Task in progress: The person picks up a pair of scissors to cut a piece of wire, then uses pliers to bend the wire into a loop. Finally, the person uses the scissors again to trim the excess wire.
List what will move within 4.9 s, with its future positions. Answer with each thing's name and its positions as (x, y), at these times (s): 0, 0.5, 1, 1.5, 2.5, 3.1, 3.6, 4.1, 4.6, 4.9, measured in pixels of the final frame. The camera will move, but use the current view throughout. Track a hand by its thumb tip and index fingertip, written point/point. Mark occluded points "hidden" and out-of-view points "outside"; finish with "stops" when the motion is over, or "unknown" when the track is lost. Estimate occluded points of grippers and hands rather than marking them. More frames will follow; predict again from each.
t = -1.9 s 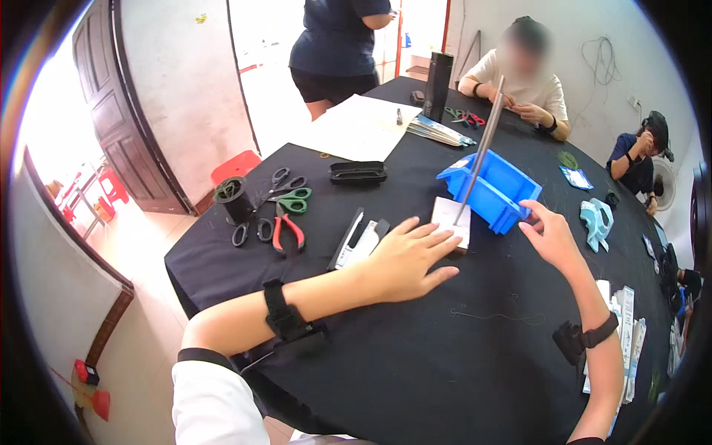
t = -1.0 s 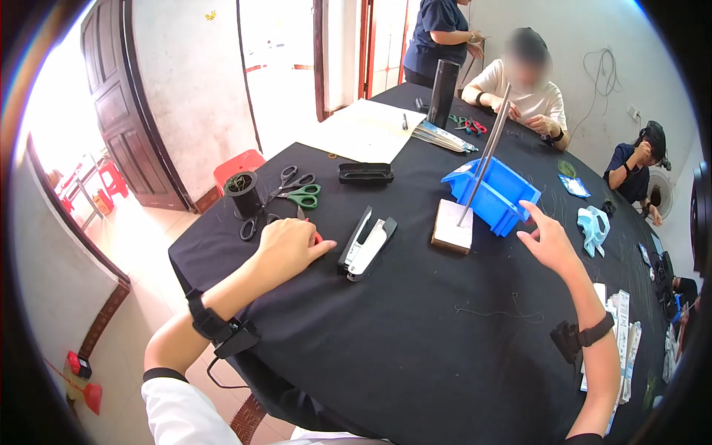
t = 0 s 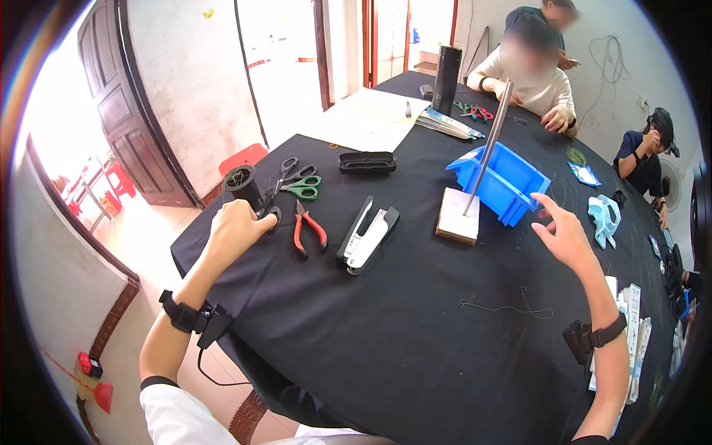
black scissors: (265, 211) (442, 268) (494, 315) (500, 326) (531, 355) (542, 354) (547, 356) (559, 355) stops
red-handled needle-nose pliers: (305, 222) (305, 222) (305, 222) (305, 222) (305, 222) (357, 225) (409, 320) stops
white and black stapler: (368, 236) (368, 236) (368, 236) (368, 236) (368, 236) (368, 236) (368, 236) (364, 211) (354, 213) (354, 213)
left hand: (271, 219)/(249, 228) (424, 279)/(445, 296) (487, 329)/(493, 327) (457, 322)/(469, 318) (333, 230)/(292, 208) (355, 230)/(353, 210) (426, 298)/(415, 264) (357, 233)/(371, 197) (427, 273)/(430, 275) (415, 270)/(422, 273)
right hand: (536, 229)/(534, 195) (525, 278)/(515, 284) (497, 347)/(504, 324) (503, 354)/(516, 323) (542, 374)/(549, 351) (553, 369)/(557, 346) (554, 371)/(564, 354) (567, 365)/(572, 354) (562, 291)/(557, 302) (557, 286)/(550, 293)

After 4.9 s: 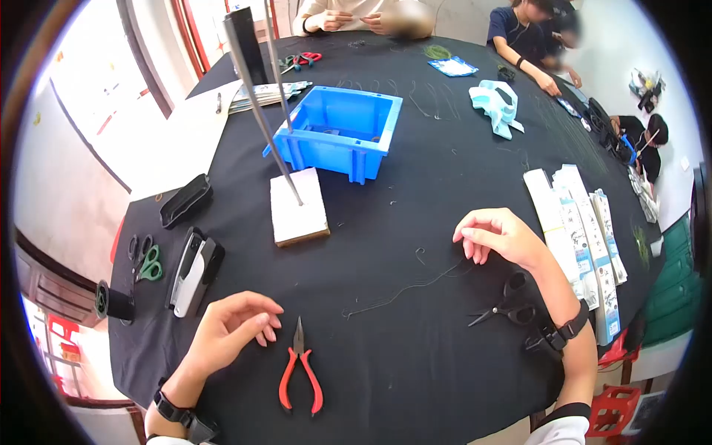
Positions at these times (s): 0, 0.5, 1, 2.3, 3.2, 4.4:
thin green wire with hooked ends: (409, 288) (409, 288) (409, 288) (359, 285) (372, 331) (331, 317)
left hand: (266, 317)/(278, 313) (271, 308)/(285, 303) (279, 312)/(289, 304) (329, 328)/(334, 323) (335, 346)/(354, 342) (324, 317)/(325, 321)
right hand: (464, 232)/(459, 241) (453, 253)/(454, 245) (389, 310)/(387, 290) (352, 339)/(352, 331) (384, 364)/(379, 366) (343, 311)/(341, 307)

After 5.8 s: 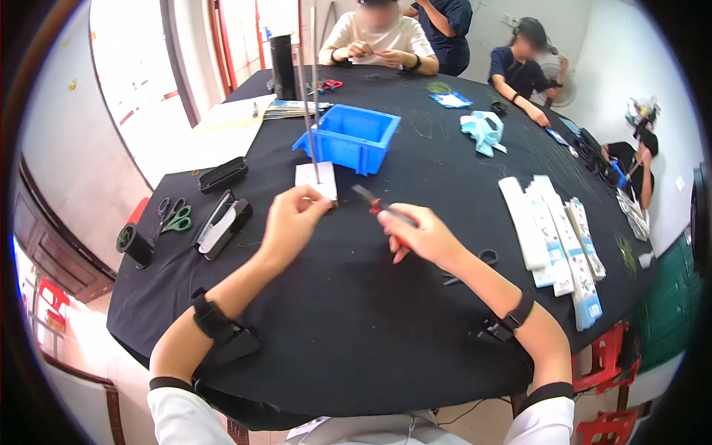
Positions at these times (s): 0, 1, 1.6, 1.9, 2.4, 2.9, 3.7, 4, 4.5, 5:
red-handled needle-nose pliers: (380, 212) hidden (376, 220) (380, 219) (383, 219) (385, 219) (387, 214) stops
thin green wire with hooked ends: (332, 205) hidden (350, 214) (353, 216) (355, 219) (356, 220) (358, 215) (360, 220) (339, 216) (348, 209)

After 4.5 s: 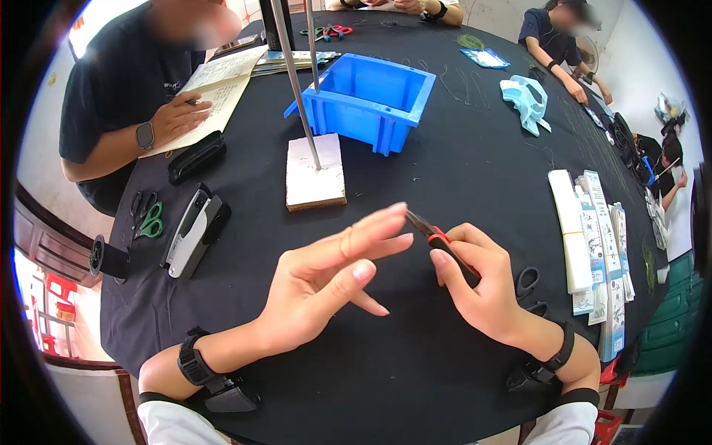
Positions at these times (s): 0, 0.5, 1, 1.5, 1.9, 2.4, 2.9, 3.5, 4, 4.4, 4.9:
red-handled needle-nose pliers: (437, 238) (432, 246) (423, 256) (422, 258) (462, 215) (424, 259) (435, 244) (417, 255) (419, 252) (426, 263) (422, 263)
thin green wire with hooked ends: (348, 243) (362, 226) (368, 234) (369, 240) (384, 265) (407, 296) (399, 275) (371, 247) stops
left hand: (368, 260)/(397, 220) (351, 234)/(365, 222) (360, 233)/(383, 249) (368, 243)/(375, 275) (379, 267)/(382, 293) (397, 300)/(400, 312) (385, 278)/(388, 282) (361, 251)/(365, 257) (360, 250)/(365, 258) (363, 252)/(366, 261) (364, 255)/(363, 265)
right hand: (433, 259)/(434, 257) (427, 269)/(433, 261) (417, 280)/(430, 269) (419, 281)/(423, 274) (458, 237)/(462, 245) (422, 298)/(417, 284) (424, 281)/(419, 260) (419, 287)/(418, 265) (422, 286)/(421, 261) (415, 293)/(426, 274) (413, 291)/(421, 281)

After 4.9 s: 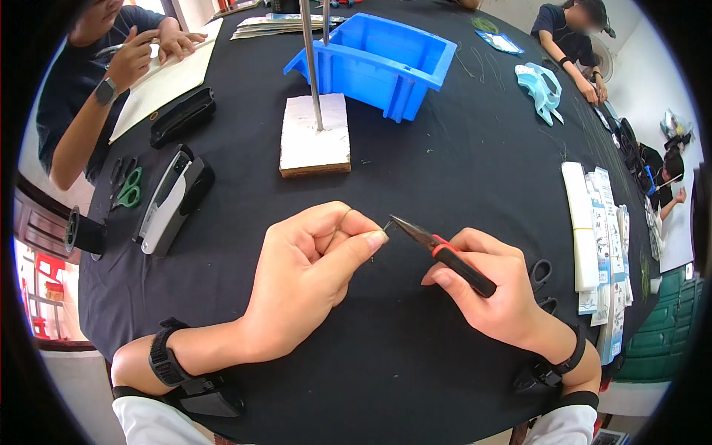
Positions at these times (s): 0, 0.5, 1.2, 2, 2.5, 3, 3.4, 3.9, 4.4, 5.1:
red-handled needle-nose pliers: (441, 247) (457, 214) (451, 235) (441, 228) (431, 241) (434, 237) (432, 241) (447, 231) (434, 237) (432, 241)
thin green wire with hooked ends: (385, 228) (414, 263) (420, 285) (387, 226) (378, 225) stops
left hand: (376, 233)/(373, 246) (397, 267)/(398, 269) (403, 290)/(401, 287) (374, 233)/(375, 241) (373, 231)/(372, 237) (368, 229)/(370, 234) (368, 228)/(367, 234) (365, 229)/(365, 236) (363, 228)/(362, 238) unknown
right hand: (429, 279)/(436, 268) (446, 263)/(437, 257) (437, 288)/(435, 275) (434, 276)/(435, 242) (426, 287)/(427, 253) (430, 283)/(432, 249) (434, 279)/(434, 249) (442, 270)/(448, 242) (443, 272)/(438, 227) (435, 276)/(442, 250)

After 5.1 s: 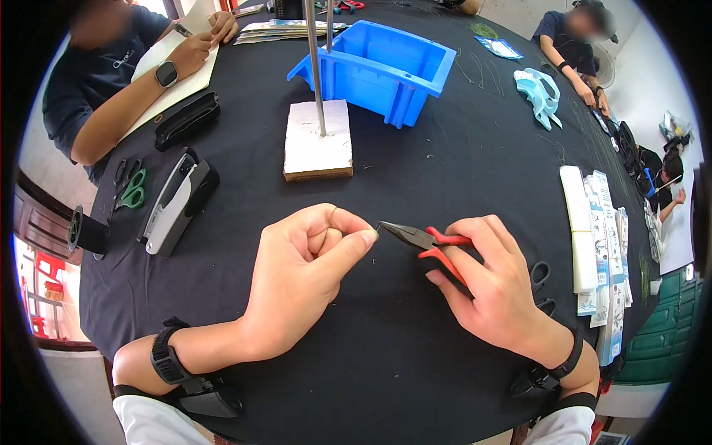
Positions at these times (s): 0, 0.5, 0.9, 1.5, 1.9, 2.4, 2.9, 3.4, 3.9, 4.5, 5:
red-handled needle-nose pliers: (432, 243) (433, 260) (436, 237) (430, 244) (439, 253) (439, 256) (438, 255) (438, 250) (453, 251) (446, 271) (452, 252)
thin green wire with hooked ends: (377, 229) (382, 234) (380, 226) (378, 231) (389, 237) (389, 242) (391, 241) (386, 237) (419, 288) (419, 288) (413, 269)
right hand: (435, 277)/(442, 252) (425, 300)/(437, 278) (435, 274)/(435, 241) (432, 280)/(434, 253) (425, 289)/(446, 269) (431, 280)/(446, 271) (431, 279)/(445, 271) (432, 280)/(445, 261) (432, 289)/(431, 268) (432, 286)/(440, 278) (438, 280)/(441, 260)

